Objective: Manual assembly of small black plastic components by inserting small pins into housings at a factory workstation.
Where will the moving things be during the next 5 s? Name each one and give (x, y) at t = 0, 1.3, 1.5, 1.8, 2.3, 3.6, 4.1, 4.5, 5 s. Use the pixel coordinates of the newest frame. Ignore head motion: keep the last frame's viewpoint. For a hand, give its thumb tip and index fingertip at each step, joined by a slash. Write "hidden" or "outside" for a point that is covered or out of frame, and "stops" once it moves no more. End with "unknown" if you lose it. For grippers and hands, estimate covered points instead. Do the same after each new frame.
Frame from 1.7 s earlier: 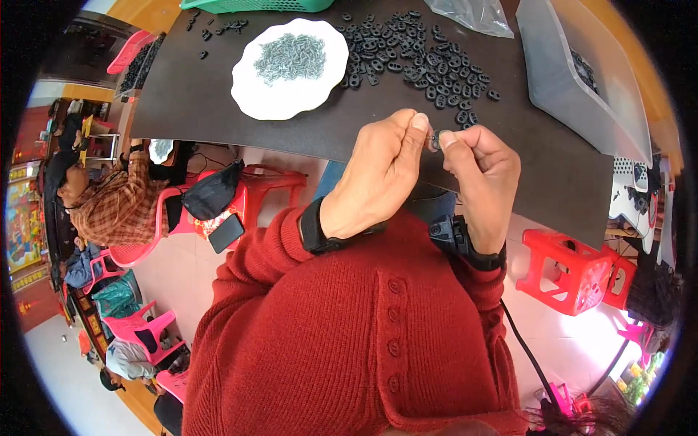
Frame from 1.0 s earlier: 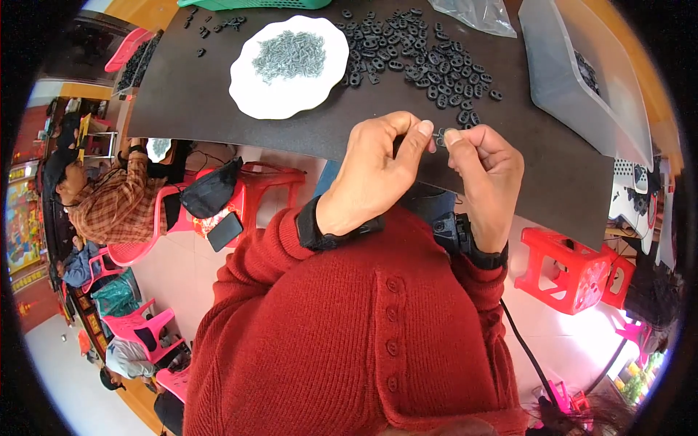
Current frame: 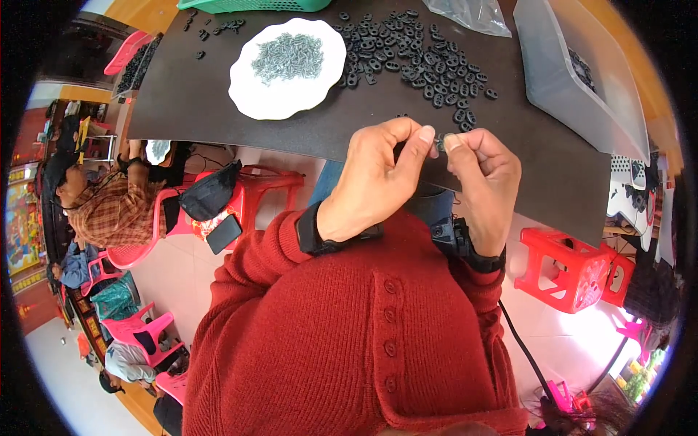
black oval plastic housing: hidden (431, 110) (439, 111) (447, 121) stops
small black plastic plunger insert: (442, 143) (461, 124) (465, 124) (476, 125) (489, 127) (478, 126) (477, 128) (476, 127) (470, 124)
small silver metal spring: (437, 140) (457, 117) (460, 117) (471, 119) (486, 121) (474, 120) (473, 122) (472, 121) (466, 118)
left hand: (424, 144)/(417, 163) (414, 113)/(433, 102) (425, 120)/(441, 108) (436, 131)/(448, 122) (428, 126)/(443, 130) (425, 132)/(437, 118) (438, 143)/(443, 118) (437, 141)/(442, 118) (429, 136)/(441, 121)
right hand: (449, 149)/(445, 164) (470, 131)/(452, 127) (476, 133)/(455, 128) (485, 137)/(464, 133) (499, 140)/(477, 135) (489, 136)/(470, 130) (487, 137)/(470, 133) (485, 137)/(469, 133) (481, 135)/(464, 132)

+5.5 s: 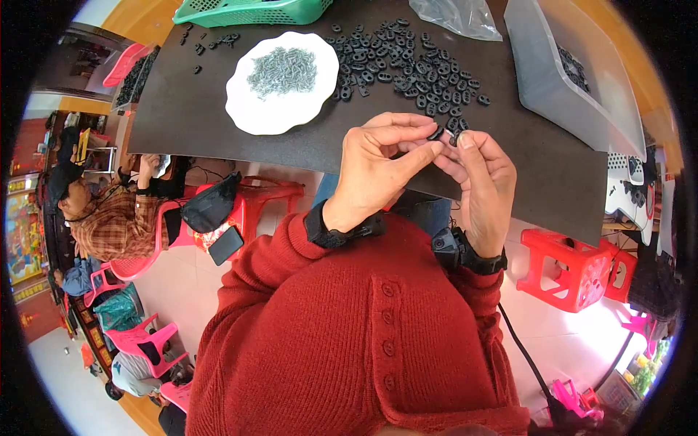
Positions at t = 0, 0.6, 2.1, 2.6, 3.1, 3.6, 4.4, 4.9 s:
black oval plastic housing: (436, 134) (432, 139) (420, 148) (422, 152) (430, 158) (433, 179) (429, 201) (423, 202)
small black plastic plunger insert: (454, 140) (453, 142) (443, 157) (441, 159) (439, 163) (443, 186) (437, 206) (429, 206)
small silver metal spring: (448, 133) (446, 136) (434, 154) (433, 157) hidden hidden hidden hidden
left hand: (429, 160)/(432, 139) (422, 165)/(426, 141) (400, 158)/(413, 147) (405, 167)/(416, 152) (413, 175)/(424, 156) (413, 188)/(430, 176) (412, 208)/(423, 198) (406, 207)/(416, 199)
right hand: (464, 148)/(450, 148) (462, 151)/(449, 152) (451, 164)/(442, 167) (448, 165)/(441, 171) (445, 169)/(440, 174) (441, 192)/(436, 161) (435, 221)/(424, 194) (423, 221)/(418, 196)

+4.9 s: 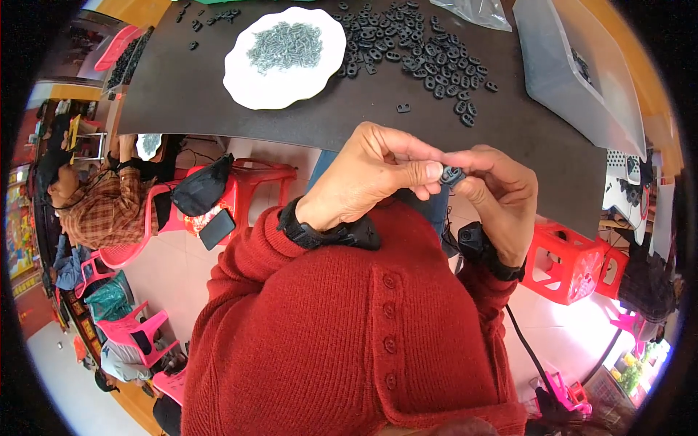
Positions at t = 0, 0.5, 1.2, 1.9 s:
black oval plastic housing: (450, 174) (450, 168) (457, 142) (517, 105)
left hand: (433, 179)/(442, 172) (434, 173)/(443, 165) (440, 149)/(448, 143) (431, 131)/(441, 113)
right hand: (452, 194)/(446, 168) (445, 187)/(446, 164) (441, 188)/(453, 133) (510, 134)/(517, 107)

